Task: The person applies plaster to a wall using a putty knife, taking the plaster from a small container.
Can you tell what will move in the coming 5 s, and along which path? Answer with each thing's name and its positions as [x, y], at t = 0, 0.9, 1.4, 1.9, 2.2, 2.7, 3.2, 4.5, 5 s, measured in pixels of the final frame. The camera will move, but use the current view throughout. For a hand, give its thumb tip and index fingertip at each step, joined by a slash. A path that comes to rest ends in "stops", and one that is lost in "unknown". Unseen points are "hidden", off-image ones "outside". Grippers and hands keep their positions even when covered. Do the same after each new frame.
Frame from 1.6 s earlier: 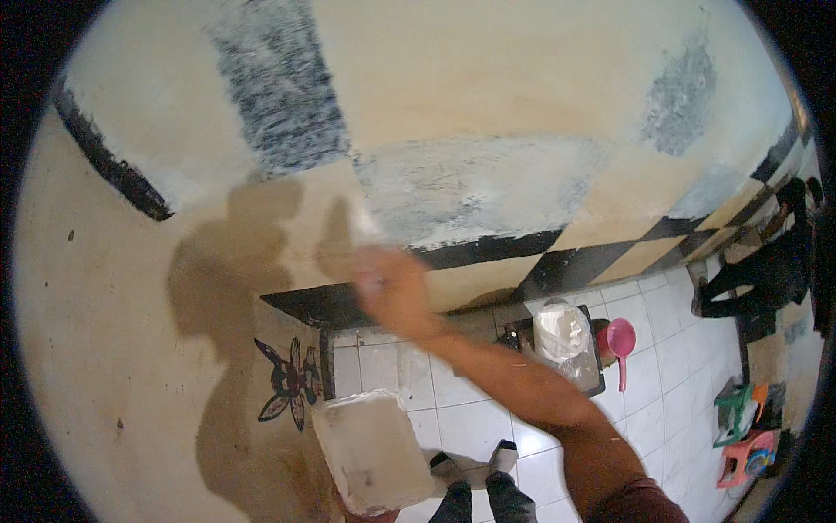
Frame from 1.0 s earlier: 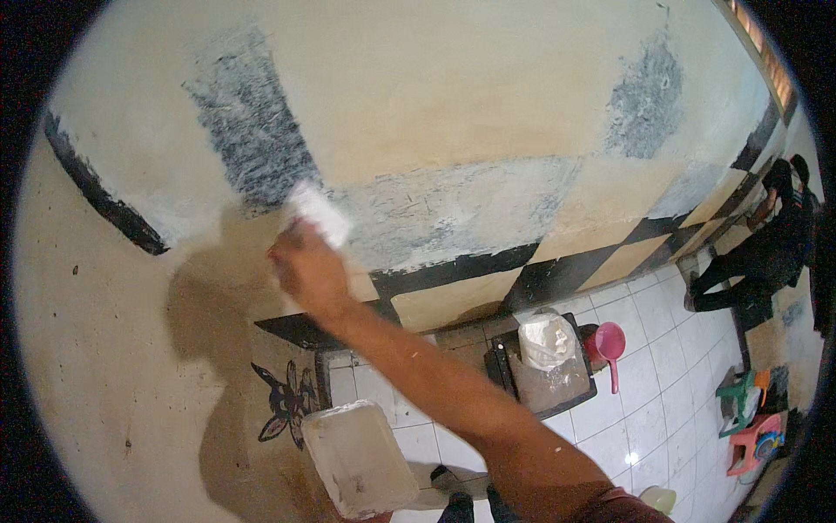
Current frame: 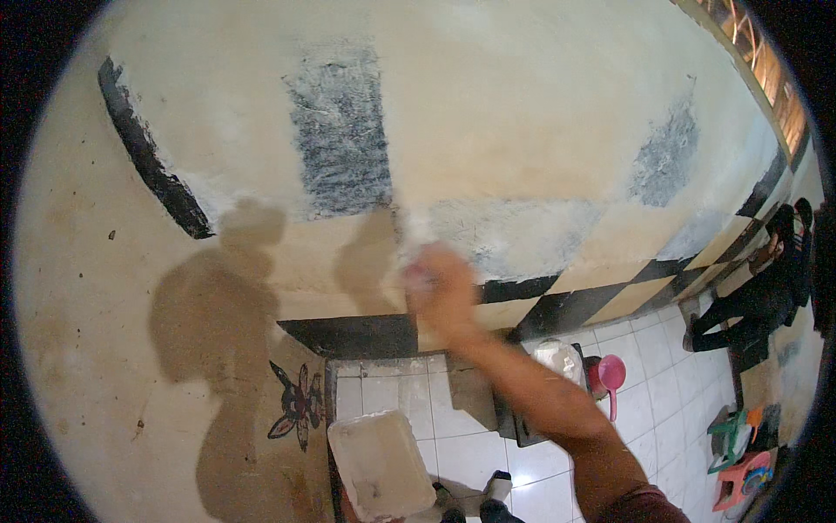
red putty knife: [417, 255] [459, 16] [462, 331] [531, 47] [509, 306] [531, 459] [591, 384] [551, 376] [560, 380]
rectangular plastic plaster container: hidden hidden [384, 472] [400, 465] [415, 460] [455, 448] [480, 422] [534, 375] [542, 380]
right hand: [423, 265]/[426, 263] [438, 63]/[445, 56] [459, 357]/[450, 340] [516, 109]/[511, 97] [501, 340]/[504, 317] [552, 452]/[546, 445] [608, 394]/[603, 381] [572, 368]/[564, 366] [571, 373]/[566, 370]

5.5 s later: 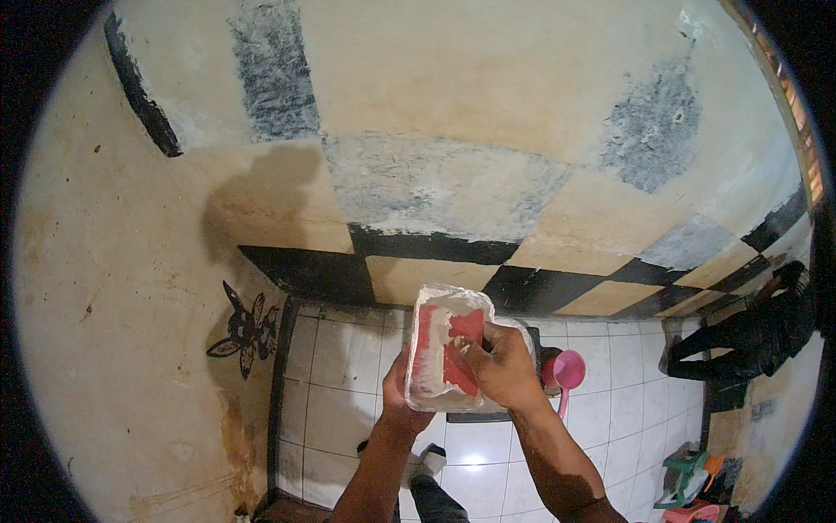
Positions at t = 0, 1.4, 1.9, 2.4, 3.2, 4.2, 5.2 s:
red putty knife: [447, 348] [488, 339] [493, 344] [487, 349] [527, 290] [543, 262] [588, 220]
rectangular plastic plaster container: [447, 349] [444, 337] [450, 337] [447, 337] [436, 336] [442, 358] [445, 369]
left hand: [426, 365]/[429, 335] [397, 351]/[427, 328] [403, 348]/[431, 328] [429, 351]/[429, 328] [399, 346]/[419, 328] [397, 367]/[425, 354] [406, 377]/[431, 365]
right hand: [462, 342]/[457, 338] [523, 342]/[513, 331] [523, 347]/[512, 335] [519, 349]/[506, 336] [539, 309]/[535, 304] [551, 272]/[549, 271] [597, 222]/[594, 224]

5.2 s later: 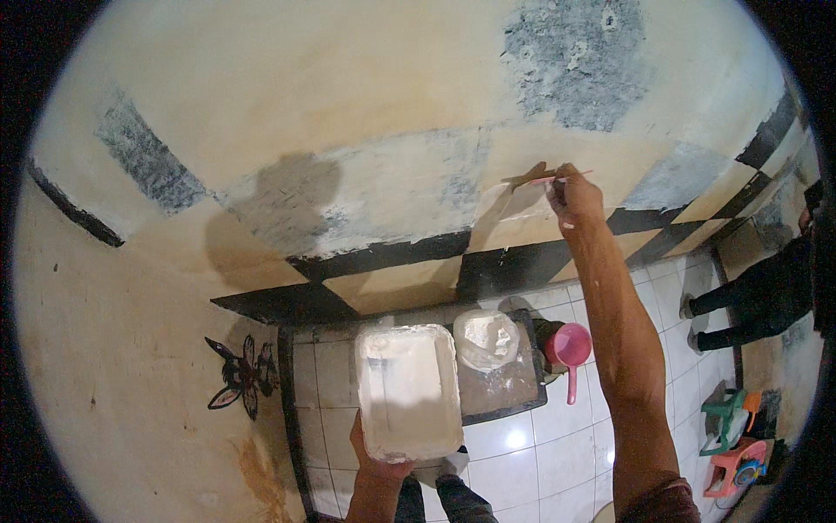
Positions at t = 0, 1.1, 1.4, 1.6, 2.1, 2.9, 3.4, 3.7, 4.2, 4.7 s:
red putty knife: [549, 182] [595, 173] [628, 214] [649, 202] [412, 212] [560, 151] [524, 196] [567, 202] [602, 203] [620, 189]
rectangular plastic plaster container: [408, 392] [415, 390] [420, 395] [410, 401] [375, 410] [366, 396] [369, 400] [373, 406] [422, 409] [459, 406]
left hand: [365, 408]/[393, 390] [373, 407]/[401, 386] [373, 408]/[402, 387] [365, 416]/[392, 394] [363, 434]/[362, 403] [321, 403]/[352, 386] [322, 413]/[353, 399] [330, 412]/[361, 397] [377, 422]/[403, 401] [417, 427]/[441, 399]
right hand: [560, 181]/[557, 184] [599, 165]/[596, 167] [631, 220]/[624, 223] [639, 209]/[642, 209] [400, 244]/[412, 233] [581, 155]/[574, 157] [505, 226]/[509, 211] [549, 237]/[553, 224] [581, 234]/[587, 213] [600, 221]/[607, 197]

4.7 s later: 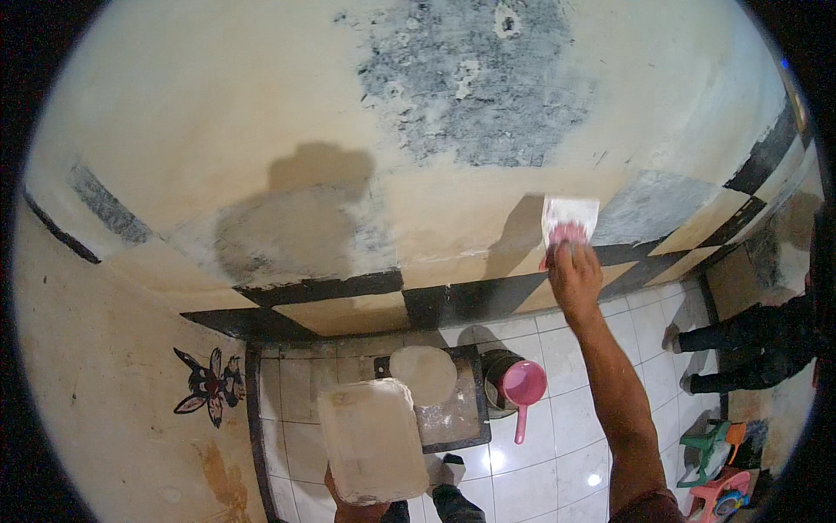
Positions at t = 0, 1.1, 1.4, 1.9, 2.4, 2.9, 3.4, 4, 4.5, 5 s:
red putty knife: [568, 225] [510, 247] [508, 313] [584, 257] [334, 285] [599, 238] [294, 279] [590, 215] [561, 228] [356, 247]
rectangular plastic plaster container: [374, 442] [377, 455] [375, 453] [360, 457] [335, 458] [342, 458] [337, 459] [349, 458] [354, 460] [354, 462]
left hand: [329, 456]/[357, 433] [340, 470]/[364, 447] [347, 481]/[365, 451] [323, 467]/[350, 446] [298, 475]/[324, 452] [292, 474]/[325, 451] [292, 476]/[321, 452] [301, 470]/[335, 448] [301, 478]/[334, 453] [303, 479]/[337, 454]
right hand: [543, 260]/[550, 235] [536, 253]/[536, 243] [526, 321]/[519, 313] [566, 276]/[573, 278] [334, 310]/[343, 303] [575, 247]/[572, 255] [293, 306]/[305, 292] [564, 227]/[564, 233] [529, 244]/[545, 249] [363, 298]/[355, 273]

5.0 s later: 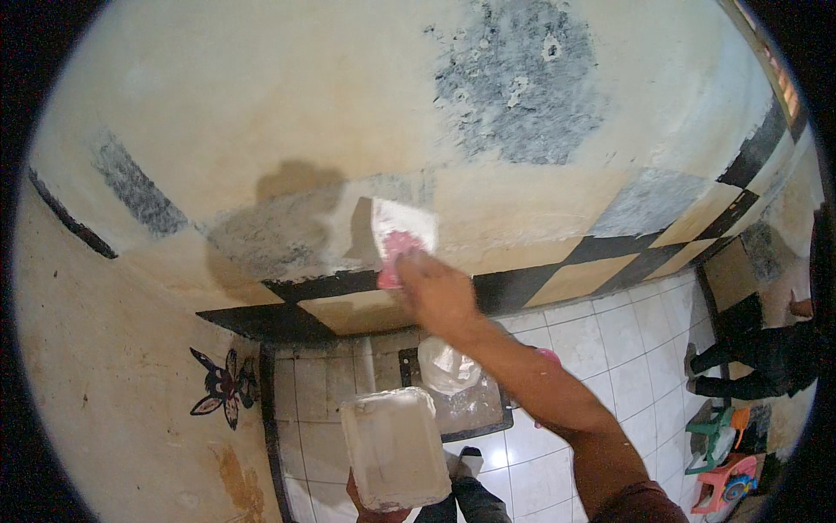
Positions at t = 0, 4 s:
red putty knife: [402, 237] [569, 244]
right hand: [409, 284]/[402, 261] [570, 262]/[570, 258]

